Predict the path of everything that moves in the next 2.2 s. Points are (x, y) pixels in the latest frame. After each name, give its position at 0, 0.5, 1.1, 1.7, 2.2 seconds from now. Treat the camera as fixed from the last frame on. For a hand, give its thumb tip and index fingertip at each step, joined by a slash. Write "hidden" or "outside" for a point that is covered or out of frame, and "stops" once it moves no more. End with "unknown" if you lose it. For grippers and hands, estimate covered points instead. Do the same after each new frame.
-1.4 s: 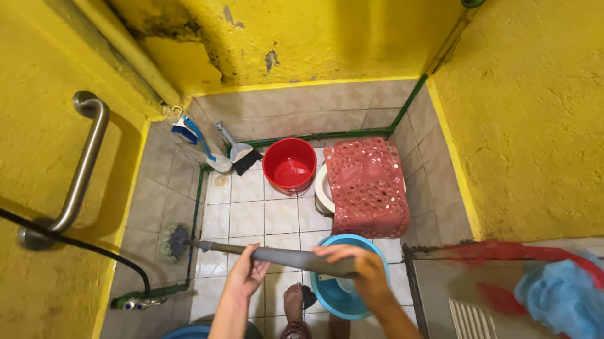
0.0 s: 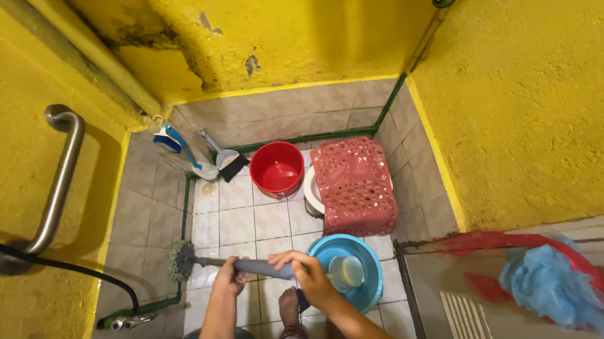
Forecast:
long gray-handled scrubbing mop: (240, 266) (267, 279) (236, 273) (238, 279) (260, 313)
left hand: (238, 252)/(243, 254) (249, 262)/(256, 262) (230, 263)/(236, 263) (235, 269)/(240, 270) (248, 297)/(261, 294)
right hand: (292, 259)/(278, 268) (454, 290)/(395, 298) (293, 277)/(280, 286) (309, 280)/(294, 289) (475, 329)/outside

